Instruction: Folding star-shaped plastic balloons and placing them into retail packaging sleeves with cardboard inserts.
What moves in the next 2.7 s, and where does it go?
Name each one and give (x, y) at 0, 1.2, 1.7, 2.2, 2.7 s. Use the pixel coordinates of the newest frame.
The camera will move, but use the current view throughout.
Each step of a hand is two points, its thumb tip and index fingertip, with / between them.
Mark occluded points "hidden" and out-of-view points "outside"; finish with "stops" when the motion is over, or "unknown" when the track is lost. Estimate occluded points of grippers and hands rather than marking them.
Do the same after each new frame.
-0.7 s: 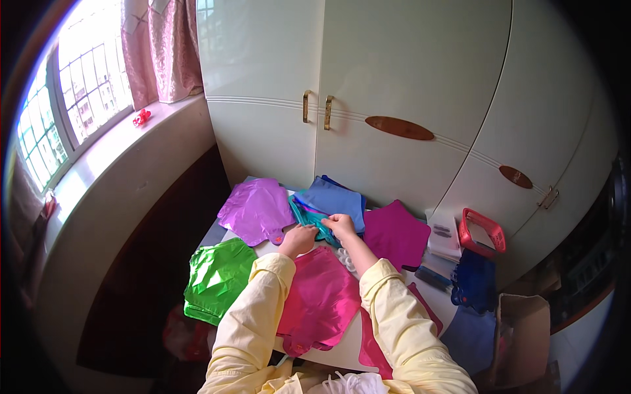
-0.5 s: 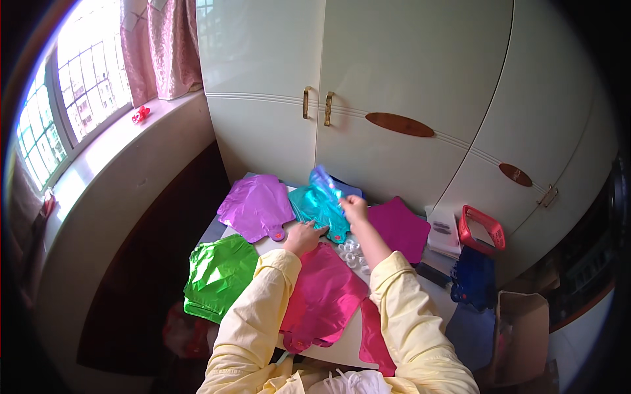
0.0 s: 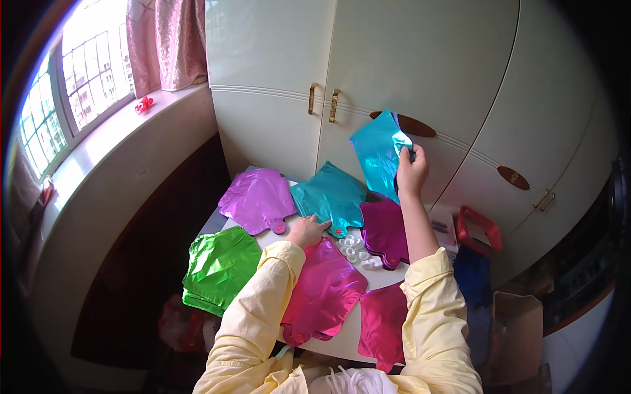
stack of blue, teal and purple foil star balloons: (383, 155) (264, 198) (264, 199) (281, 172) (328, 157)
left hand: (322, 233)/(329, 221) (242, 227)/(244, 225) (246, 227)/(247, 225) (254, 233)/(251, 219) (255, 233)/(251, 219)
right hand: (404, 147)/(407, 146) (261, 225)/(260, 224) (260, 224)/(263, 222) (305, 174)/(308, 176) (345, 146)/(348, 146)

